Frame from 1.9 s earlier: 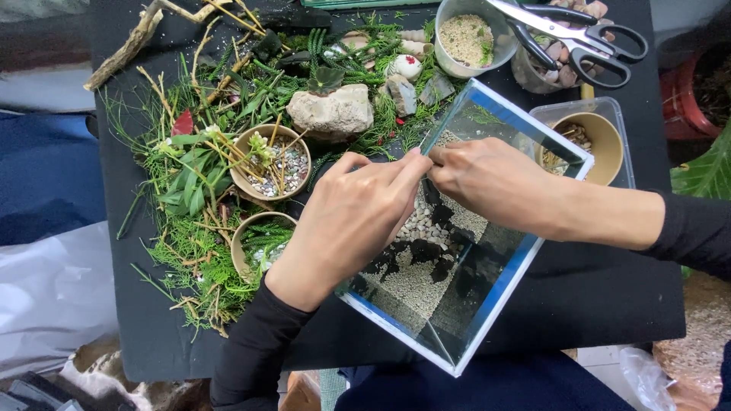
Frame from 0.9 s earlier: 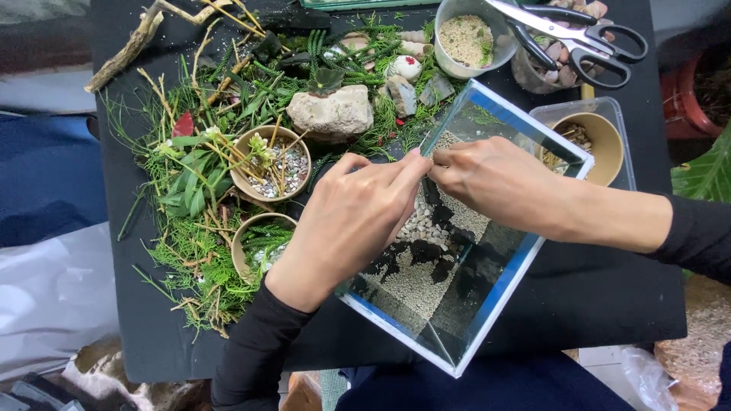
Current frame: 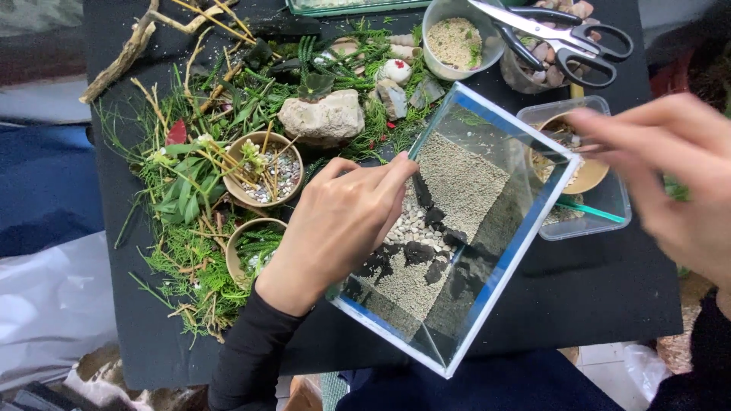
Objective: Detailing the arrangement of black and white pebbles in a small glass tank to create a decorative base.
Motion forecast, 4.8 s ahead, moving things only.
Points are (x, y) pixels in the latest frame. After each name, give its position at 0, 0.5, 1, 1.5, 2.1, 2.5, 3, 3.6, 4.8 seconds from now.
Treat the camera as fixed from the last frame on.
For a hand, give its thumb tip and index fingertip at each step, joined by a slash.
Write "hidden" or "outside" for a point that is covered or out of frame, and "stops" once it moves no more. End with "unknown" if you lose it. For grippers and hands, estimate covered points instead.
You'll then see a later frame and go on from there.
metal tweezers: (585, 146) (623, 177) (608, 176) (603, 166) (449, 185) (483, 182) (533, 178) (549, 227) (535, 198)
left hand: (398, 182)/(405, 172) (401, 183)/(409, 166) (400, 183)/(410, 164) (396, 182)/(406, 167) (400, 181)/(406, 171) (399, 180)/(401, 178) (400, 186)/(407, 157) (468, 139)/(479, 72) (441, 118)/(420, 102)
right hand: (603, 154)/(571, 110) (617, 181)/(619, 165) (602, 177)/(603, 165) (603, 171)/(605, 160) (472, 186)/(454, 175) (451, 174)/(451, 181) (525, 184)/(526, 171) (493, 285)/(534, 213) (499, 250)/(515, 162)

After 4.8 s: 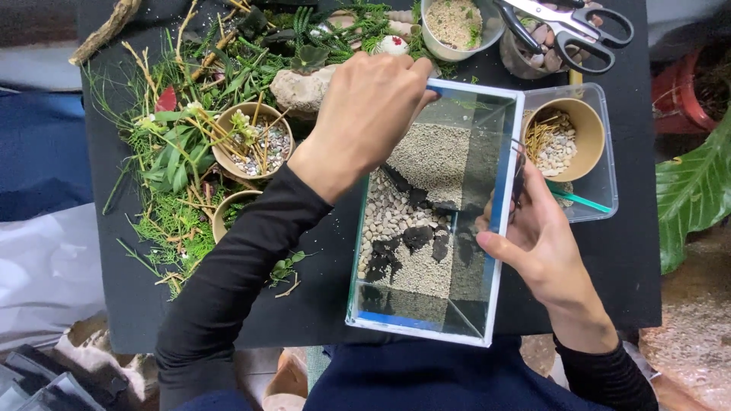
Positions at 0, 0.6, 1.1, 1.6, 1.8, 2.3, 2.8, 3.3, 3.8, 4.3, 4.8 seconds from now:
metal tweezers: (517, 183) (617, 149) (611, 151) (604, 152) (601, 146) (439, 208) (397, 175) (398, 171) hidden hidden hidden
right hand: (478, 232)/(501, 146) (613, 156)/(622, 148) (596, 151)/(606, 137) (589, 149)/(598, 135) (599, 147)/(604, 134) (462, 207)/(451, 201) (419, 183)/(429, 192) (421, 179)/(433, 190) (418, 184)/(423, 197) (412, 184)/(425, 197) (411, 182)/(418, 197)

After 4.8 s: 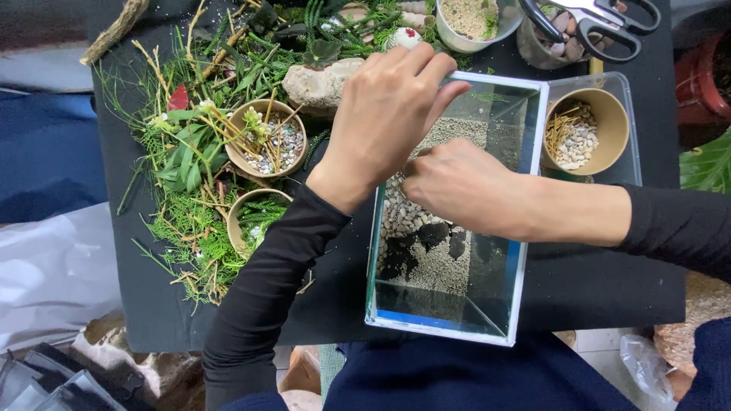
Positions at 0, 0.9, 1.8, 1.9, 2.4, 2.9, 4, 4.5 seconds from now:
right hand: (428, 177)/(436, 192) (430, 175)/(443, 195) (435, 184)/(448, 201) (447, 188)/(453, 204) (455, 199)/(454, 214) stops

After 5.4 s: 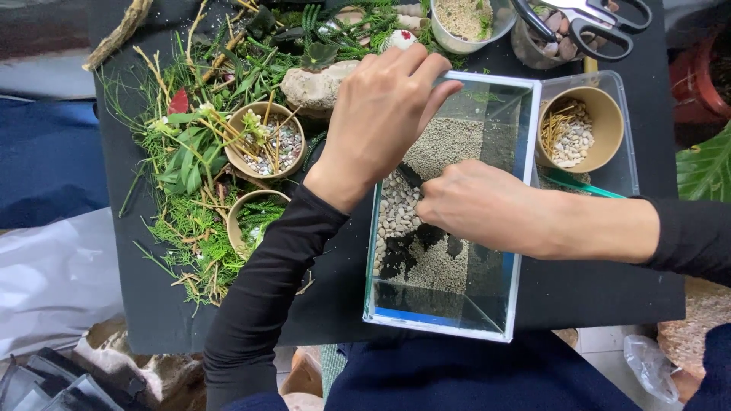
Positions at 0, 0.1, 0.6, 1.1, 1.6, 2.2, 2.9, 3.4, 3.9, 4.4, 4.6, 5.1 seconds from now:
metal tweezers: hidden hidden (659, 129) (639, 152) (632, 153) (621, 143) (497, 205) hidden hidden hidden hidden hidden
right hand: (456, 199)/(452, 216) (454, 202)/(452, 216) (662, 144)/(641, 104) (619, 151)/(629, 134) (615, 149)/(620, 134) (610, 142)/(613, 134) (519, 212)/(504, 205) (437, 204)/(448, 213) (432, 203)/(444, 212) stops

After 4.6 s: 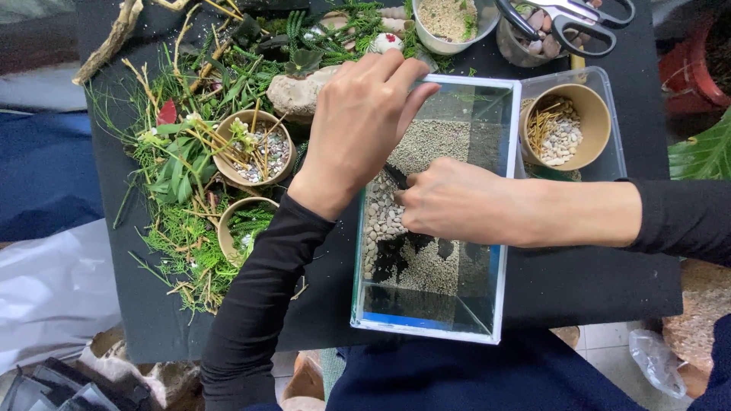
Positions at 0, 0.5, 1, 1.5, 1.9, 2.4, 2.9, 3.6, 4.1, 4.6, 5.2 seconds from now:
metal tweezers: hidden hidden hidden hidden hidden hidden hidden hidden (666, 107) (615, 138) (611, 135)
right hand: (423, 209)/(431, 215) (427, 205)/(432, 212) (426, 205)/(435, 214) (424, 206)/(432, 213) (423, 209)/(433, 213) (423, 211)/(438, 217) (423, 213)/(428, 223) (447, 186)/(443, 201) (661, 113)/(659, 88) (598, 132)/(603, 115) (593, 128)/(601, 114)

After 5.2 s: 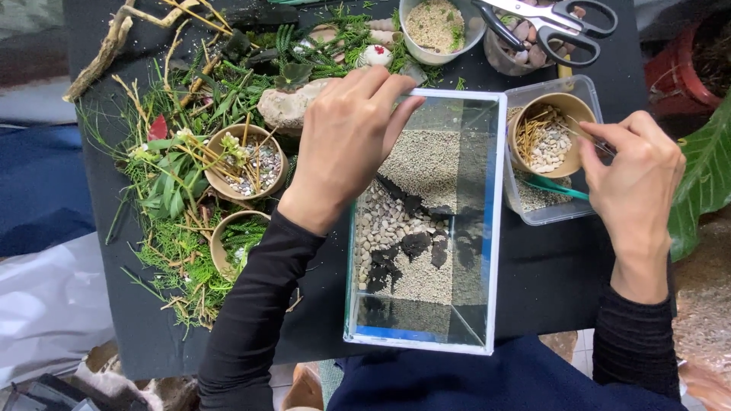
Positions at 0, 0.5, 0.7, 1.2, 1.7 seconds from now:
metal tweezers: (596, 142) (590, 231) (453, 220) hidden hidden
small white pebble: hidden (491, 203) (413, 227) hidden hidden
right hand: (578, 134)/(586, 121) (549, 210)/(541, 194) (468, 222)/(455, 225) (408, 206)/(425, 218) (410, 207)/(426, 217)

